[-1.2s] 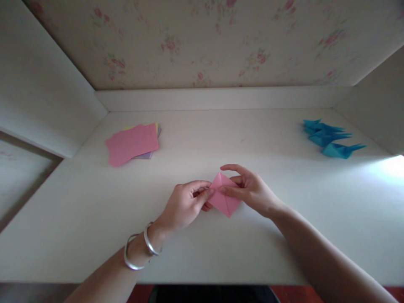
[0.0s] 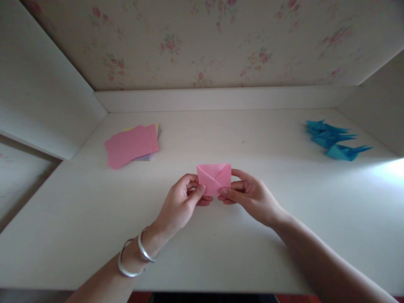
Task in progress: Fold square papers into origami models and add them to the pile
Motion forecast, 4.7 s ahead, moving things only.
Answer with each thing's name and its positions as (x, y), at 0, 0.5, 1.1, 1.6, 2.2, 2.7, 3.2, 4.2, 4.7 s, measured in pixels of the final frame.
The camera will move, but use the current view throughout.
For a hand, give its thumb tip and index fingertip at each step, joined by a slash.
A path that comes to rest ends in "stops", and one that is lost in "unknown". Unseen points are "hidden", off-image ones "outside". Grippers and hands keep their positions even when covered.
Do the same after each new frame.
folded pink origami paper: (214, 179) (214, 183) (223, 203) (225, 194) (221, 185) (221, 183) (222, 184) (208, 201) (209, 202)
left hand: (209, 184)/(205, 184) (205, 187)/(203, 178) (215, 211)/(218, 195) (216, 215)/(223, 205) (210, 201)/(218, 198) (212, 197)/(218, 188) (212, 197)/(218, 184) (208, 188)/(211, 191) (207, 189)/(210, 191)
right hand: (221, 190)/(218, 172) (226, 188)/(217, 188) (232, 209)/(225, 198) (236, 211)/(234, 208) (230, 189)/(230, 196) (230, 183)/(229, 185) (230, 181)/(233, 181) (215, 192)/(213, 195) (214, 196)/(211, 200)

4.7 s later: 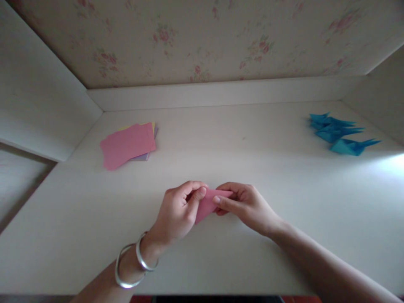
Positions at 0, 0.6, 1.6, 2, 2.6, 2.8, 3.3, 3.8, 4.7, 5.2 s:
folded pink origami paper: (208, 203) (212, 199) (209, 188) (211, 191) (211, 191) (211, 193) (213, 192) (214, 200) (210, 202) (209, 197)
left hand: (206, 190)/(209, 191) (205, 188)/(207, 189) (202, 181)/(202, 181) (204, 185)/(208, 180) (217, 202)/(214, 179) (213, 198)/(214, 179) (208, 193)/(215, 179) (211, 195)/(216, 189) (206, 188)/(204, 178) (203, 188)/(198, 181)
right hand: (213, 197)/(210, 201) (208, 204)/(212, 206) (209, 207)/(204, 204) (212, 198)/(206, 193) (217, 203)/(210, 192) (218, 202)/(210, 191) (231, 198)/(216, 190) (235, 203)/(218, 201) (228, 204)/(212, 196) (220, 204)/(211, 190)

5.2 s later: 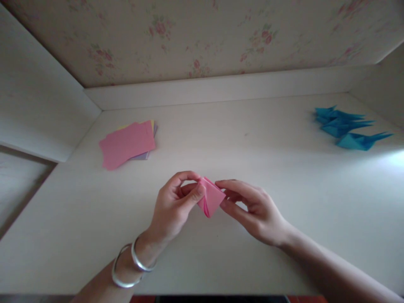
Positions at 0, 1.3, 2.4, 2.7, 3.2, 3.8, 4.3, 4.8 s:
folded pink origami paper: (211, 197) (214, 188) (211, 198) (210, 194) (208, 196) (208, 201) (215, 202) (216, 201)
left hand: (205, 188)/(199, 180) (209, 191)/(196, 170) (210, 185)/(218, 190) (208, 183)/(216, 190) (207, 180)/(214, 190) (209, 183)/(216, 187) (211, 184)/(219, 184) (214, 183)/(216, 194)
right hand: (222, 203)/(213, 189) (229, 197)/(220, 191) (227, 198)/(214, 196) (225, 193)/(220, 185) (227, 190)/(220, 190) (220, 197)/(211, 191) (223, 193)/(212, 186) (223, 194)/(212, 190)

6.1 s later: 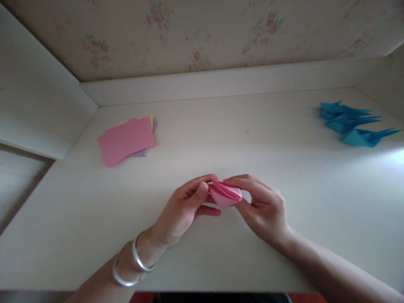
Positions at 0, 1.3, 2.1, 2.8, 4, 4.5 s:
folded pink origami paper: (225, 194) (211, 192) (210, 202) (213, 205) (219, 205) (217, 210)
left hand: (208, 183)/(219, 178) (217, 198)/(214, 180) (209, 201)/(215, 176) (227, 211)/(227, 206) (217, 205)/(219, 177) (219, 208)/(226, 178)
right hand: (232, 191)/(222, 186) (229, 204)/(222, 206) (225, 205)/(218, 203) (227, 190)/(219, 190) (234, 201)/(221, 194) (241, 200)/(222, 198)

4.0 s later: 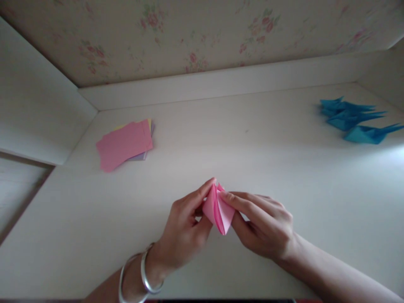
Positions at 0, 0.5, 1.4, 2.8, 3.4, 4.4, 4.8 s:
folded pink origami paper: (219, 210) (217, 215) (224, 211) (231, 217) (234, 217) (213, 195) (214, 199)
left hand: (217, 209)/(219, 180) (219, 212)/(226, 182) (218, 203)/(222, 184) (216, 200)/(218, 194) (218, 203)/(221, 189) (206, 186)/(204, 182) (209, 186)/(209, 188)
right hand: (234, 204)/(220, 198) (241, 204)/(221, 203) (237, 200)/(223, 202) (239, 212)/(230, 214) (233, 196)/(231, 200) (215, 193)/(209, 199) (214, 195)/(217, 208)

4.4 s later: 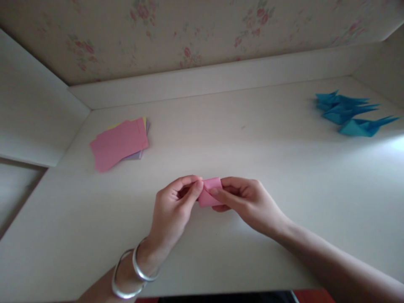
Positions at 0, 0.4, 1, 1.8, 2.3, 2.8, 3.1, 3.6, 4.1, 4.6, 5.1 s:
folded pink origami paper: (210, 192) (211, 196) (211, 193) (214, 197) (212, 201) (210, 197) (211, 199) (212, 205) (211, 204) (210, 197) (212, 192)
left hand: (202, 183)/(201, 179) (205, 183)/(206, 185) (200, 182)/(202, 176) (210, 188)/(208, 180) (211, 190)/(208, 185) (209, 186)/(208, 184) (206, 184)/(209, 184) (208, 189)/(211, 190) (208, 187)/(211, 189) (204, 183)/(205, 179) (200, 187)/(197, 173)
right hand: (211, 190)/(205, 196) (211, 192)/(214, 205) (210, 194)/(215, 205) (214, 186)/(214, 195) (214, 190)/(211, 201) (209, 194)/(206, 197) (209, 194)/(212, 203) (213, 191)/(219, 207) (207, 199)/(212, 206) (209, 201)/(209, 206) (213, 196)/(212, 186)

